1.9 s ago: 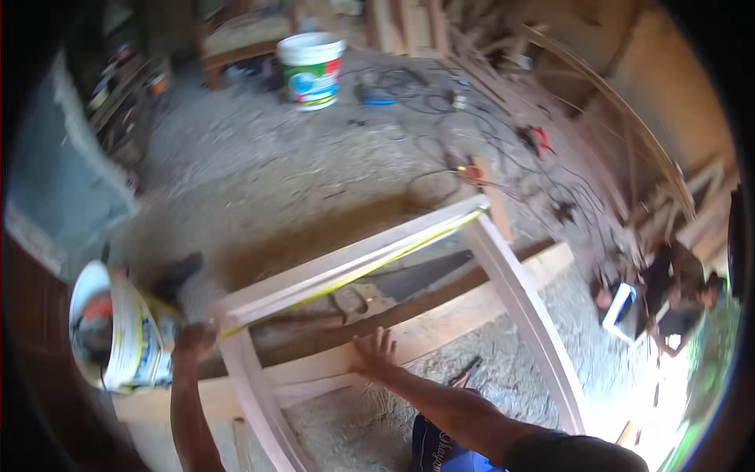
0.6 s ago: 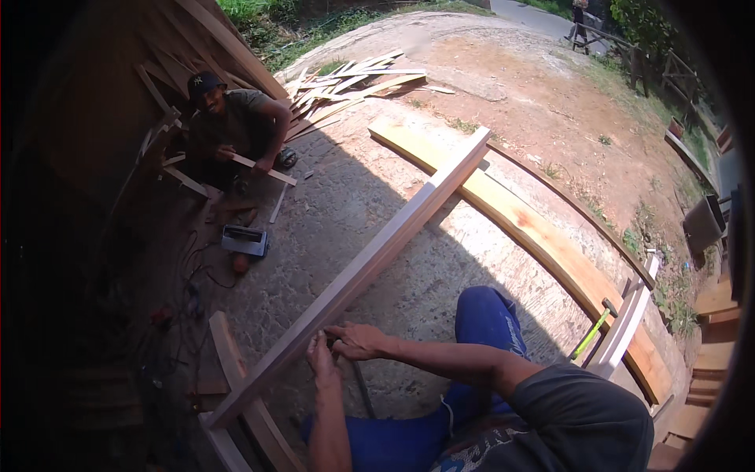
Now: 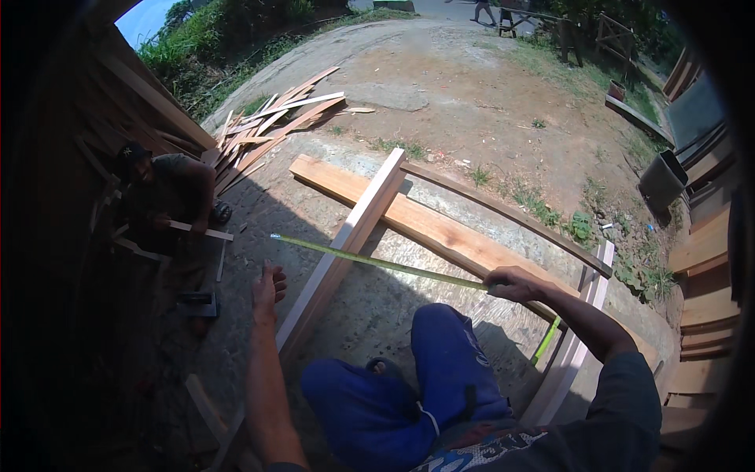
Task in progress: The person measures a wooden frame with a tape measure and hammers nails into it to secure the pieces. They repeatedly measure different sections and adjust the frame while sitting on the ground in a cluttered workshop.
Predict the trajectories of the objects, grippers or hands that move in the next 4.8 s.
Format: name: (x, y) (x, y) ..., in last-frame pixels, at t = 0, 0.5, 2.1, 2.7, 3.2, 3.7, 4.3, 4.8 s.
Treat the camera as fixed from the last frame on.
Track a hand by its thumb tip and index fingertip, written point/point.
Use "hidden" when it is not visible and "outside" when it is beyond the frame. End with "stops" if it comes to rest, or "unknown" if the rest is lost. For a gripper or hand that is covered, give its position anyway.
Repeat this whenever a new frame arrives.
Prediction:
yellow tape measure: (495, 284) (535, 238) (542, 244) (539, 217) (608, 258) (613, 272) stops
thin dark wooden strip: (510, 212) (510, 212) (494, 220) (487, 217) (505, 234) stops
pale wooden frame: (324, 277) (338, 246) (383, 225) (384, 222) (365, 229) (369, 220) (365, 220) (363, 222)
left hand: (267, 266)/(278, 275) (352, 236)/(336, 231) (390, 179)/(389, 180) (389, 177)/(387, 183) (379, 176)/(377, 176) (382, 176)/(380, 178) (378, 177)/(378, 182) (376, 177)/(374, 172)
right hand: (491, 294)/(484, 289) (529, 239)/(532, 236) (539, 243)/(539, 241) (538, 218)/(538, 218) (606, 262)/(605, 256) (611, 275)/(611, 270) stops

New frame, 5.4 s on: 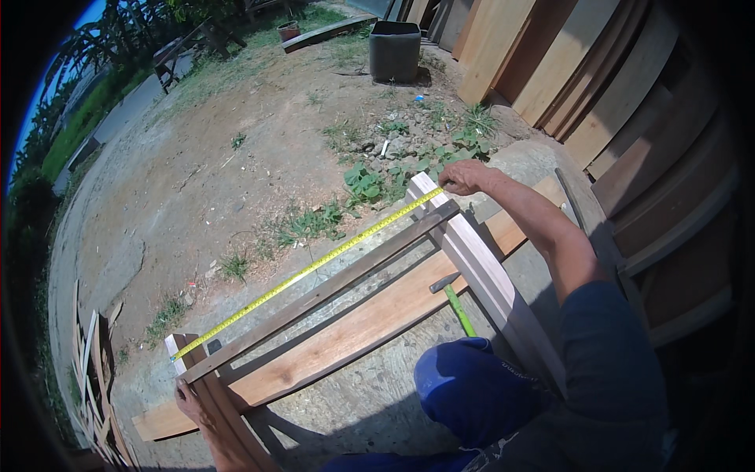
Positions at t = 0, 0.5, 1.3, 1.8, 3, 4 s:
yellow tape measure: (448, 185) (447, 186) (454, 188) (432, 216) (293, 426) hidden
thin dark wooden strip: (322, 291) (320, 291) (327, 289) (310, 295) (229, 395) hidden
pale wooden frame: (224, 413) (224, 415) (228, 412) (237, 414) outside outside
left hand: (179, 380)/(183, 378) (177, 381)/(188, 382) (179, 375)/(191, 378) (184, 373)/(188, 376) (284, 439)/(275, 409) unknown
right hand: (448, 190)/(444, 187) (446, 189)/(443, 187) (447, 192)/(444, 188) (427, 220)/(429, 214) (290, 423)/(300, 422) unknown

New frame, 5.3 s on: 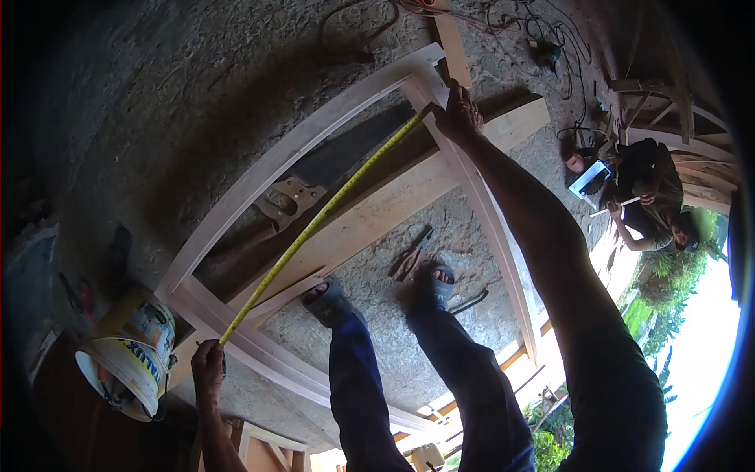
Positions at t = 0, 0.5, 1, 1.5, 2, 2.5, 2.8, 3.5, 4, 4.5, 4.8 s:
yellow tape measure: (218, 350) (189, 326) (181, 308) (181, 306) (168, 309) (167, 304) (172, 304) (178, 306) (178, 303) (181, 302) (180, 295)
left hand: (219, 347)/(221, 347) (195, 324)/(195, 326) (181, 301)/(181, 313) (178, 298)/(179, 308) (174, 306)/(176, 316) (173, 305)/(174, 314) (177, 298)/(177, 306) stops
right hand: (429, 106)/(452, 82) (446, 81)/(449, 76) (456, 79)/(462, 71) (455, 79)/(459, 71) (431, 82)/(444, 80) (427, 81)/(446, 82) (448, 79)/(455, 75) (455, 77)/(457, 70) stops

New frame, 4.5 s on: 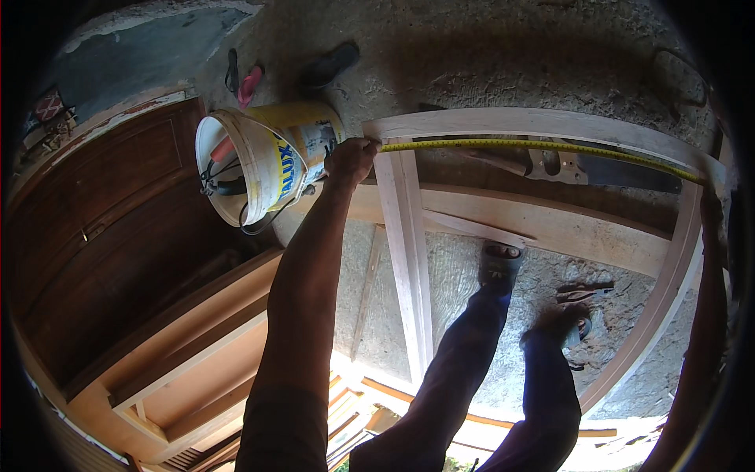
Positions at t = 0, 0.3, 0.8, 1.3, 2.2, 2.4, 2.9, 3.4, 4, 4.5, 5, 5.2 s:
yellow tape measure: (369, 149) (374, 143) (360, 223) (404, 279) outside outside outside outside outside (540, 460) (542, 446) (543, 444)
left hand: (380, 144)/(370, 146) (381, 145)/(372, 148) (346, 197)/(335, 203) (370, 185)/(377, 179) outside outside outside outside (543, 471)/(550, 471) (539, 456)/(545, 455) (534, 450)/(540, 449) (534, 449)/(539, 447)
right hand: (706, 186)/(709, 184) (706, 188)/(711, 186) (702, 240)/(708, 227) (555, 449)/(563, 439) (406, 459)/(413, 457) (405, 457)/(408, 455) (409, 464)/(410, 461) (414, 459)/(413, 458) (421, 434)/(417, 434) (419, 419)/(413, 425) (413, 416)/(406, 419) (413, 415)/(408, 416)

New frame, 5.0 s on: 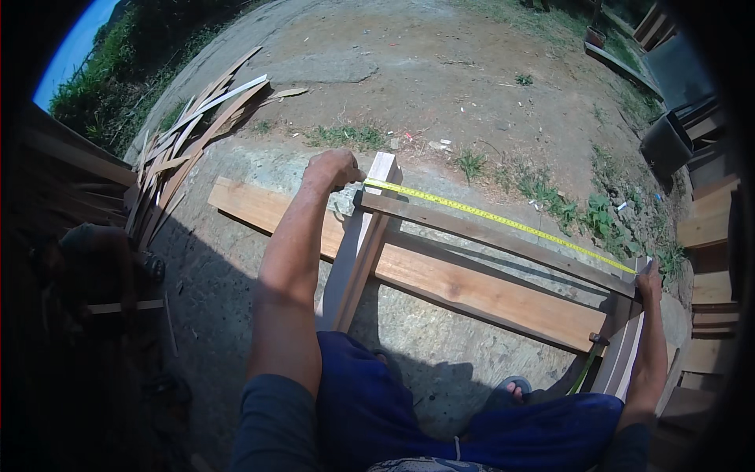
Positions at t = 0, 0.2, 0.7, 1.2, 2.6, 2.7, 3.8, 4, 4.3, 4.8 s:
right hand: (645, 276)/(656, 257) (644, 275)/(652, 260) (646, 280)/(650, 277) stops

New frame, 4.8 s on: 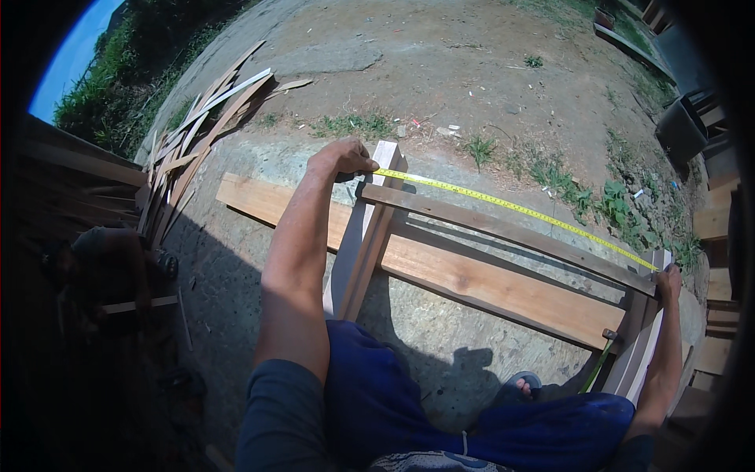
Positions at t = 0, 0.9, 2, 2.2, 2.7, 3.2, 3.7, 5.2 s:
yellow tape measure: (359, 170) (359, 172) (420, 348) (413, 349) (413, 349) (413, 349) hidden hidden
green-handled hammer: (598, 360) (598, 360) (598, 360) (598, 360) (608, 346) (605, 354) (595, 358) (391, 187)
left hand: (376, 167)/(362, 174) (375, 169)/(361, 175) (426, 366)/(437, 359) (425, 393)/(435, 392) (421, 394)/(427, 392) (419, 400)/(425, 397) (435, 338)/(449, 332) (371, 194)/(370, 187)
right hand: (662, 274)/(666, 273) (662, 270)/(667, 259) (522, 360)/(519, 349) (560, 358)/(561, 345) (600, 347)/(615, 332) (603, 354)/(620, 337) (597, 347)/(611, 337) (421, 225)/(411, 183)

